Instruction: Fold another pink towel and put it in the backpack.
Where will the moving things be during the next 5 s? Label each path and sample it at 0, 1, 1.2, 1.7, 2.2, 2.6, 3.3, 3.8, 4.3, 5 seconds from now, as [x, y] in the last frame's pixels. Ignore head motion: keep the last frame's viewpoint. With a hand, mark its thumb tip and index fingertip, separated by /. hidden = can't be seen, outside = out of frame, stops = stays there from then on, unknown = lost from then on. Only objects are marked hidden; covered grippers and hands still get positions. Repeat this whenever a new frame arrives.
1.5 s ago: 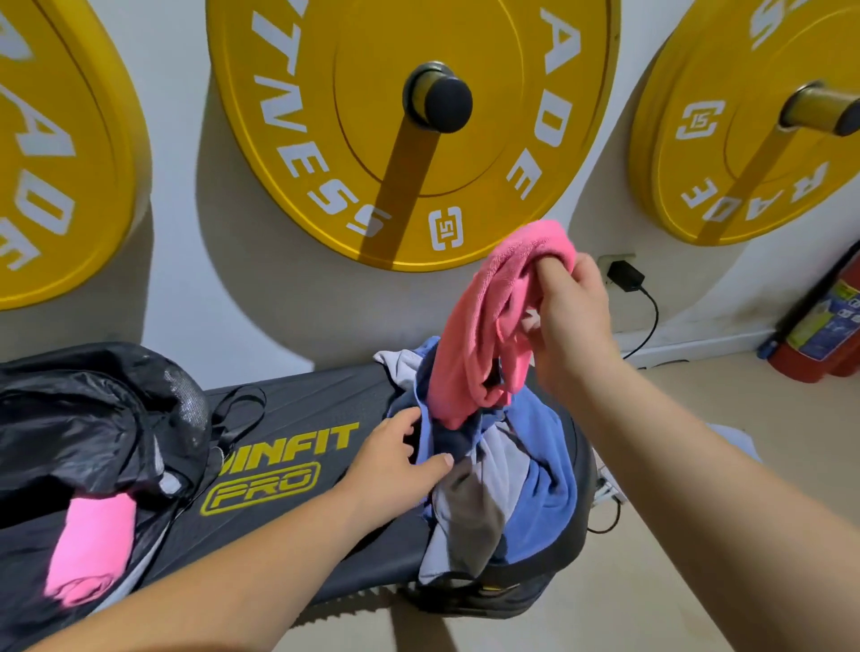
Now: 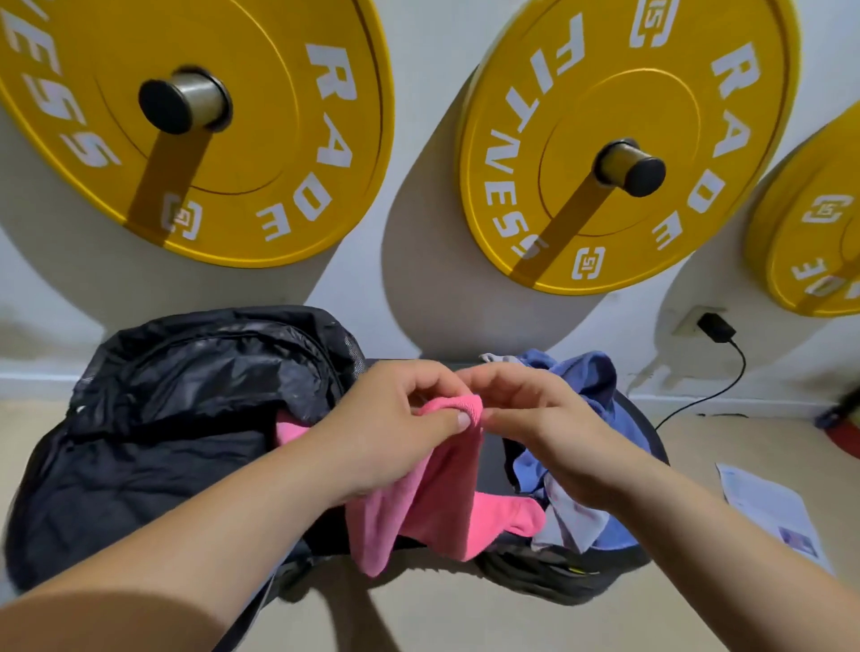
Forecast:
pink towel: [430, 484] [470, 452] [462, 482] [448, 479] [463, 430] [460, 494] [463, 454] [460, 453] [447, 478] [445, 467]
left hand: [464, 414]/[473, 411] [403, 395]/[419, 404] [445, 410]/[455, 406] [416, 386]/[419, 390] [403, 380]/[404, 386] [472, 426]/[487, 388] [390, 372]/[393, 380] [419, 386]/[403, 389] [453, 397]/[441, 403] [450, 390]/[463, 380]
right hand: [479, 425]/[450, 391] [525, 375]/[523, 390] [468, 415]/[465, 411] [465, 418]/[483, 429] [496, 423]/[516, 421] [467, 409]/[467, 414] [493, 416]/[526, 421] [487, 406]/[483, 413] [489, 430]/[461, 388] [467, 395]/[479, 409]

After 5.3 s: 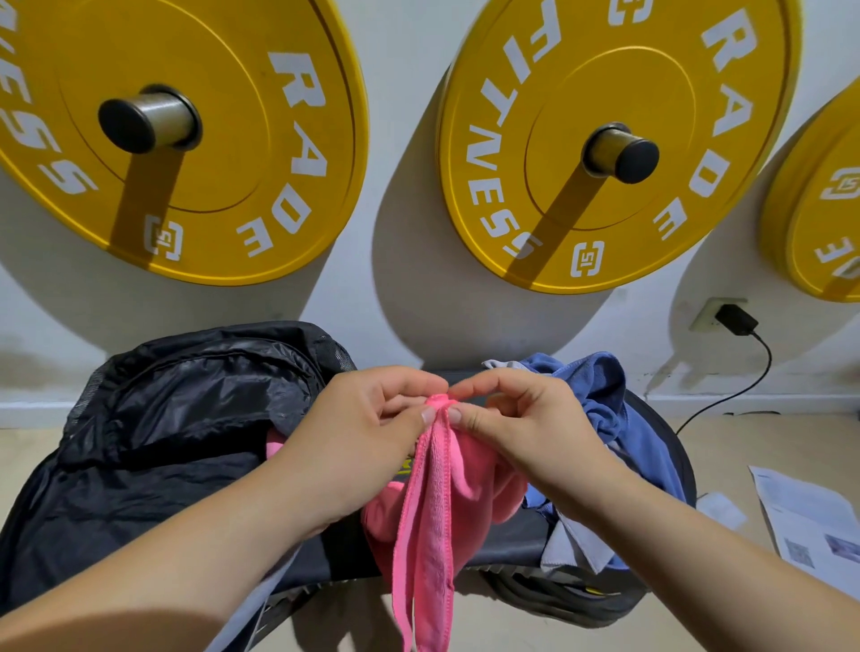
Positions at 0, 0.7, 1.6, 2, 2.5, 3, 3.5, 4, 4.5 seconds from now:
pink towel: [437, 504] [440, 516] [401, 469] [421, 451] [423, 462] [408, 459] [405, 461] [438, 446] [466, 470]
left hand: [428, 410]/[449, 393] [455, 435]/[462, 411] [336, 365]/[362, 343] [318, 362]/[338, 340] [336, 368]/[359, 345] [317, 359]/[341, 334] [300, 358]/[326, 334] [311, 352]/[331, 327] [354, 396]/[375, 387]
right hand: [445, 409]/[452, 401] [441, 420]/[447, 390] [522, 465]/[525, 468] [545, 437]/[526, 424] [520, 424]/[523, 447] [513, 472]/[505, 460] [547, 463]/[505, 472] [567, 387]/[590, 393] [631, 371]/[611, 383]

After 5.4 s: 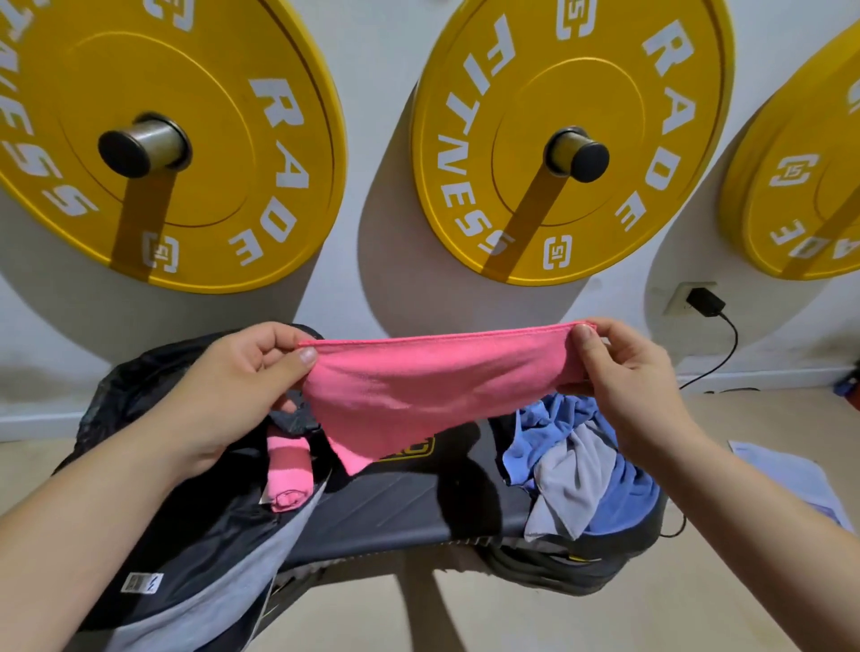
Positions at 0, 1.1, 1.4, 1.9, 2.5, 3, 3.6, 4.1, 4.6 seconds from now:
pink towel: [430, 383] [425, 440] [428, 457] [431, 461] [432, 458] [438, 428] [444, 434] [440, 442] [434, 450]
left hand: [311, 352]/[322, 353] [344, 397]/[357, 392] [330, 476]/[344, 477] [364, 463]/[359, 474] [381, 441]/[378, 430] [384, 356]/[391, 334] [427, 487]/[420, 473] [434, 528]/[426, 512] [414, 496]/[412, 497]
right hand: [579, 327]/[561, 335] [510, 390]/[508, 391] [521, 464]/[515, 463] [491, 438]/[508, 450] [487, 437]/[492, 429] [478, 460]/[477, 476] [466, 477]/[485, 496] [451, 515]/[471, 496] [466, 493]/[468, 489]

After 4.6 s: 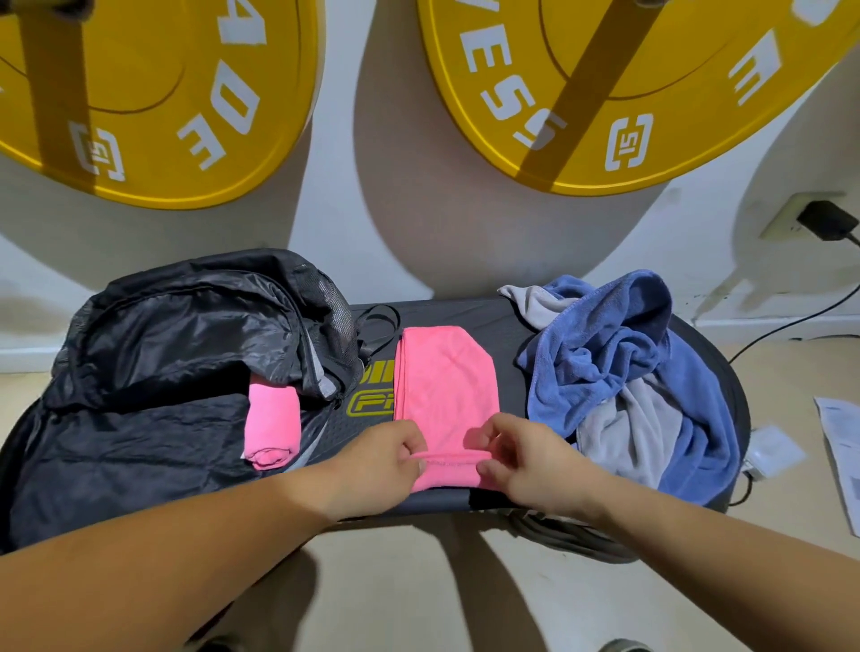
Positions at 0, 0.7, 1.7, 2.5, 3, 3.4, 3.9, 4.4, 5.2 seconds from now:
pink towel: [446, 406] [446, 406] [433, 417] [437, 417] [442, 422] [443, 417] [441, 418] [437, 425] [446, 425]
left hand: [420, 460]/[417, 462] [421, 496]/[416, 495] [410, 490]/[414, 481] [420, 474]/[428, 468] [413, 446]/[431, 430] [434, 449]/[446, 447] [432, 451]/[448, 445] [424, 458]/[444, 453] [425, 458]/[443, 442]
right hand: [484, 461]/[487, 456] [473, 476]/[489, 476] [468, 444]/[483, 447] [459, 427]/[482, 431] [455, 445]/[467, 447] [490, 396]/[494, 406] [463, 423]/[457, 419] [461, 435]/[455, 429] [455, 432]/[476, 445]

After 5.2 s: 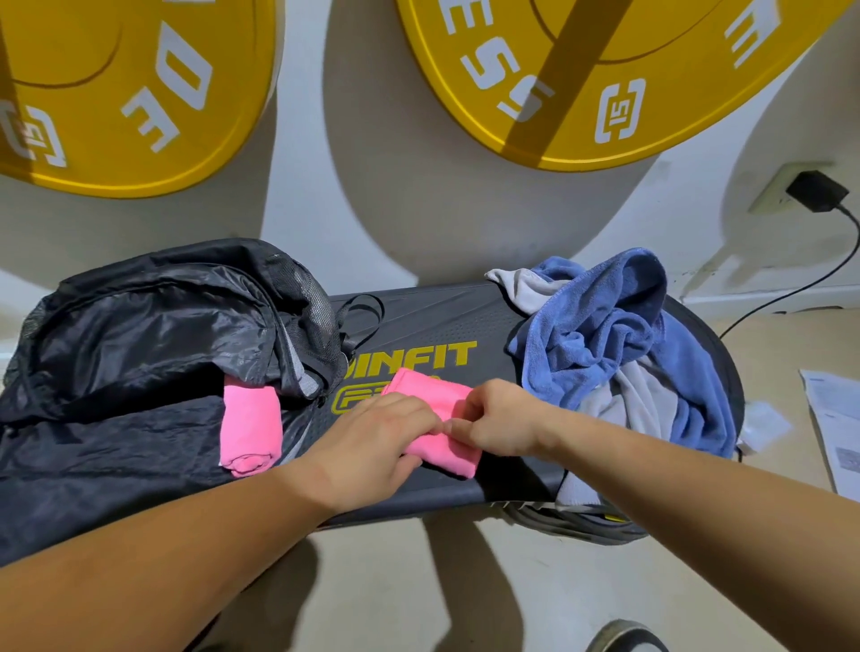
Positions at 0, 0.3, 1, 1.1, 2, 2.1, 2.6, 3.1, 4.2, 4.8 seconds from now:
pink towel: [437, 419] [437, 432] [433, 414] [427, 414] [197, 355] [158, 374] [159, 412] [95, 395] [66, 431] [122, 486]
left hand: [416, 456]/[435, 437] [415, 460]/[437, 435] [422, 444]/[416, 417] [403, 440]/[419, 406] [195, 352]/[226, 354] [164, 358]/[169, 369] [134, 415]/[120, 392] [120, 424]/[86, 384] [16, 369]/[31, 367] [117, 495]/[128, 489]
right hand: [447, 426]/[469, 439] [444, 429]/[467, 429] [440, 382]/[449, 376] [440, 383]/[440, 383] [178, 364]/[226, 369] [166, 375]/[210, 360] [156, 382]/[169, 408] [124, 375]/[161, 404] [48, 442]/[92, 393] [225, 378]/[233, 344]

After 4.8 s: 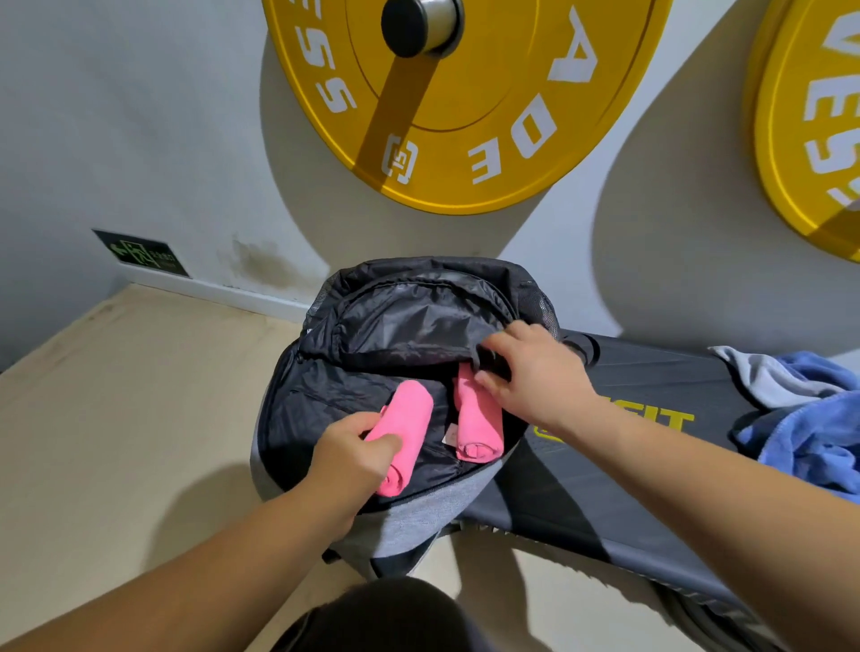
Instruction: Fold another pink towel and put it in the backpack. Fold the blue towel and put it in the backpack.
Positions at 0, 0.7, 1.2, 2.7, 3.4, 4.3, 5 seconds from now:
pink towel: [400, 433] [443, 405] hidden [458, 422] stops
blue towel: [809, 441] [809, 441] [809, 441] [667, 328] [598, 439] [683, 496] [664, 519]
left hand: [393, 438]/[397, 436] [434, 403]/[422, 396] [516, 371]/[537, 375] [811, 215]/[829, 214] [691, 409]/[610, 400] [616, 423]/[611, 438] [766, 416]/[784, 428]
right hand: [479, 375]/[488, 348] [474, 363]/[494, 368] [588, 388]/[588, 363] outside [662, 432]/[665, 419] outside [813, 418]/[806, 435]

